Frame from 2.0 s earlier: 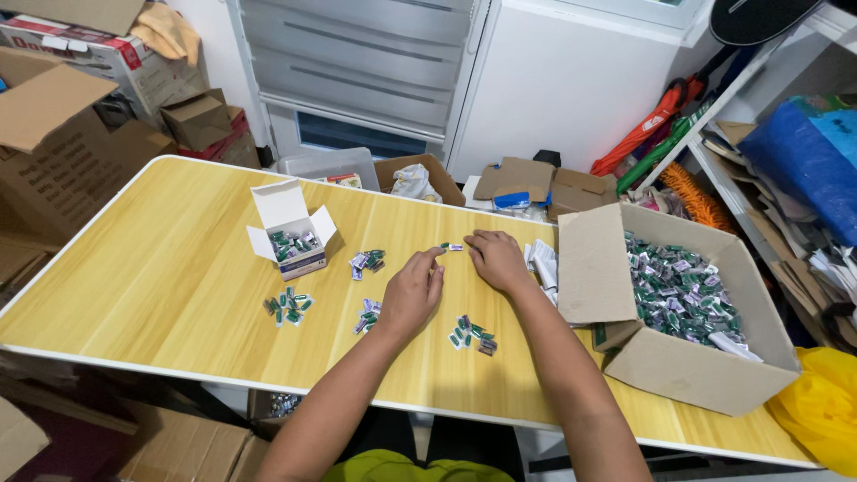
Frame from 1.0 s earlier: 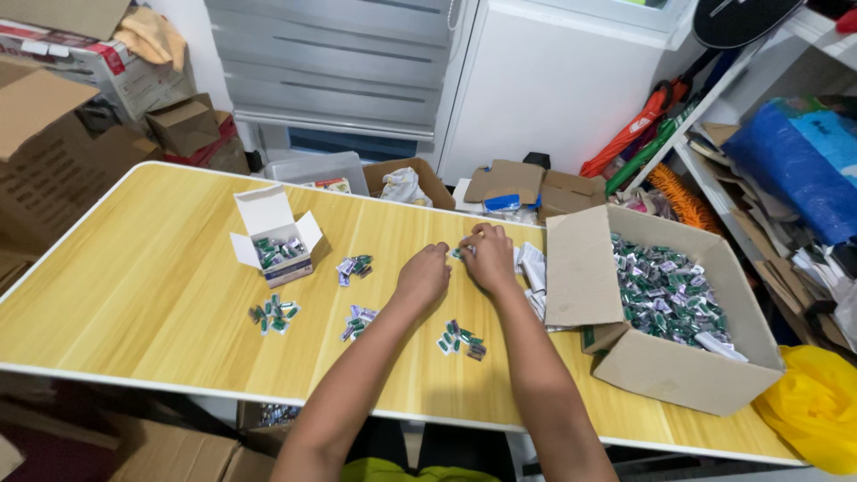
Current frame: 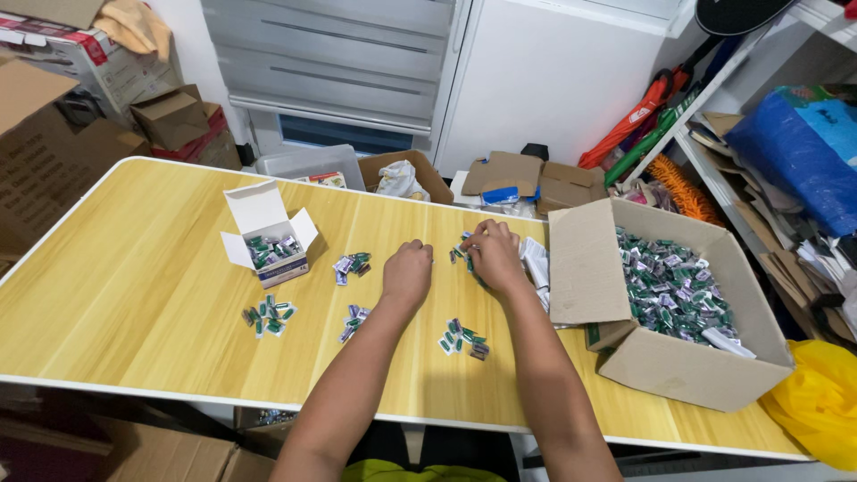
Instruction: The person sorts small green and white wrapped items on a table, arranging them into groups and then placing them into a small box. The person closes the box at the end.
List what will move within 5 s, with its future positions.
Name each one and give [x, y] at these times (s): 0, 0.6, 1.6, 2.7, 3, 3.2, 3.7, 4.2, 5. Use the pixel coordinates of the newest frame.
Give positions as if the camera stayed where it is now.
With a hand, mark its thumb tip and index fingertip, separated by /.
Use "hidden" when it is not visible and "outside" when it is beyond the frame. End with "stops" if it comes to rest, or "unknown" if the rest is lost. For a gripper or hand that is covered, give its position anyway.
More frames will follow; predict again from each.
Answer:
right hand: [471, 253]/[463, 250] [445, 272]/[442, 264] [471, 242]/[464, 238] [448, 264]/[445, 258] [438, 285]/[442, 275] [452, 260]/[449, 256] [464, 226]/[463, 219] [478, 241]/[471, 232] [474, 231]/[482, 223]

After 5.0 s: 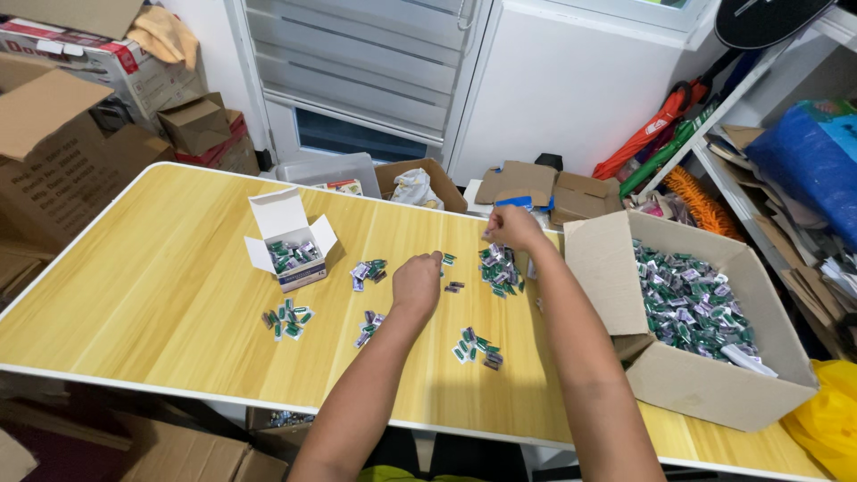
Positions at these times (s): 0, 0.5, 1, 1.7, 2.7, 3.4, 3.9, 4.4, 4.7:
left hand: [430, 271]/[434, 266] [431, 271]/[435, 266] [431, 272]/[435, 268] [431, 271]/[435, 268] [432, 277]/[432, 237] [443, 263]/[433, 246] stops
right hand: [487, 239]/[496, 231] [487, 242]/[492, 233] [501, 251]/[499, 244] [466, 235]/[466, 231] [448, 255]/[448, 247] [459, 265]/[454, 261] [486, 245]/[481, 240] [472, 247]/[468, 246] [463, 256]/[461, 251]

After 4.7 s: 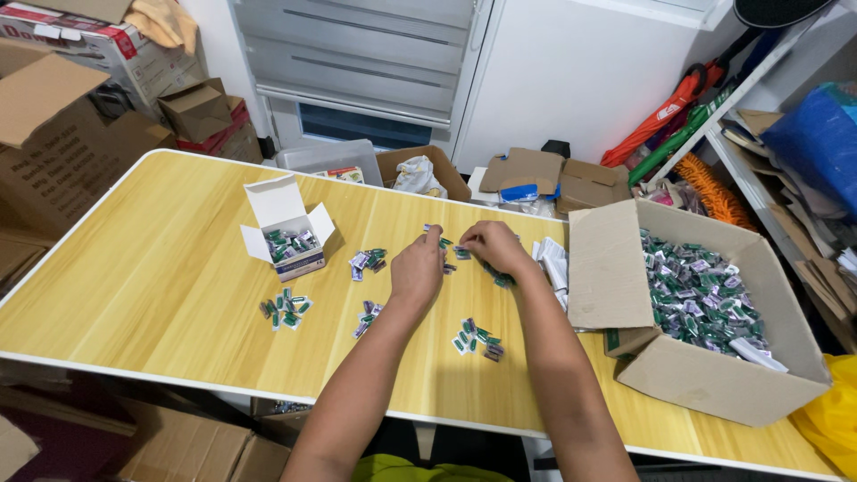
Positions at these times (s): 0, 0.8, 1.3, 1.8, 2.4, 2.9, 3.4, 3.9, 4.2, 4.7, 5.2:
left hand: [445, 252]/[436, 235] [440, 251]/[434, 232] [433, 240]/[426, 221] [426, 235]/[419, 218] [428, 238]/[421, 220] [430, 238]/[421, 221] [433, 243]/[427, 229] [450, 269]/[452, 268] [450, 272]/[448, 264] [438, 265]/[437, 265] [441, 272]/[441, 264]
right hand: [466, 247]/[464, 242] [482, 247]/[481, 241] [463, 235]/[462, 230] [449, 233]/[448, 230] [451, 246]/[447, 239] [448, 258]/[445, 252] [471, 251]/[470, 245] [472, 272]/[475, 265] [466, 265]/[466, 260] [465, 266]/[464, 264] [463, 279]/[463, 275]

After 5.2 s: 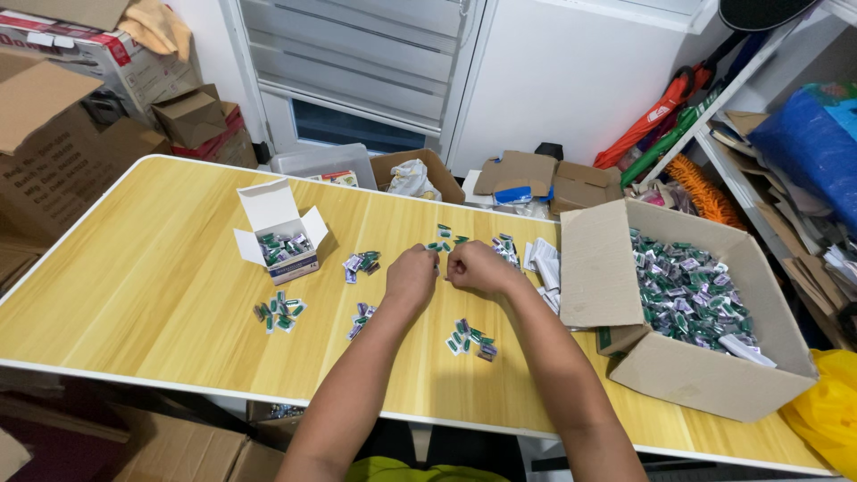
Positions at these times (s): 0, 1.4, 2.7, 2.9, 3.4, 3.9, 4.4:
left hand: [434, 272]/[434, 265] [435, 267]/[430, 263] [422, 257]/[423, 254] stops
right hand: [456, 279]/[456, 276] [472, 242]/[472, 236] [471, 259]/[466, 257] [473, 255]/[469, 254] [455, 265]/[451, 260] [455, 255]/[452, 254] [455, 262]/[448, 260]

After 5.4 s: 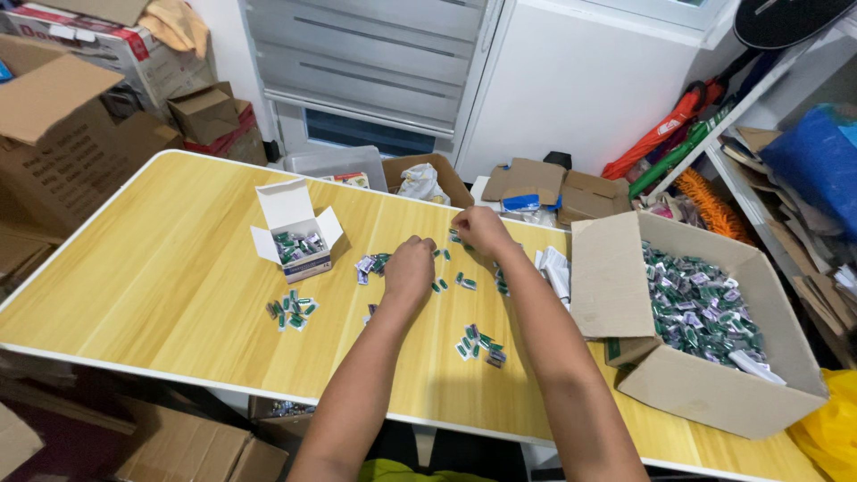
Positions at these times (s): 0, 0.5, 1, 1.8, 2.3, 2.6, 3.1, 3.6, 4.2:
left hand: [426, 256]/[432, 251] [428, 257]/[433, 252] [427, 257]/[432, 252] [428, 257]/[431, 252] [428, 248]/[426, 233] [429, 247]/[427, 234] [429, 249]/[429, 237] [431, 248]/[429, 238] [398, 257]/[400, 244]
right hand: [461, 232]/[456, 223] [472, 245]/[467, 241] [467, 256]/[464, 251] [444, 255]/[438, 250] [442, 283]/[439, 278] [473, 275]/[471, 271] [470, 242]/[467, 235] [448, 247]/[439, 247] [479, 280]/[475, 280]

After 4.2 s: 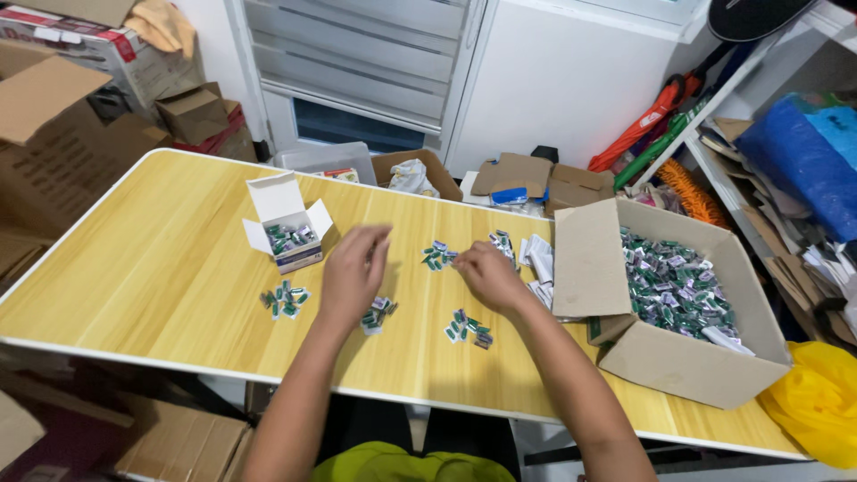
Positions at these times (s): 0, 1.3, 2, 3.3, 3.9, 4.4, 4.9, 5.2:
bunch of green and white packets: [284, 299] [284, 299] [301, 296] hidden hidden hidden hidden hidden
bunch of green and white packets: [376, 315] [376, 315] [376, 315] [372, 308] [359, 308] [354, 299] [354, 295] [351, 283]
bunch of green and white packets: [469, 329] [469, 329] [445, 328] hidden hidden hidden hidden hidden
left hand: [384, 243]/[385, 231] [243, 305]/[224, 288] [343, 328]/[299, 281] [371, 300]/[340, 256] [361, 271]/[346, 248] [344, 266]/[332, 249] [343, 272]/[343, 258] [338, 269]/[340, 256]
right hand: [463, 266]/[459, 267] [329, 309]/[318, 304] [437, 322]/[452, 300] [431, 380]/[431, 293] [342, 344]/[361, 260] [352, 314]/[349, 267] [351, 307]/[350, 289] [357, 289]/[360, 276]

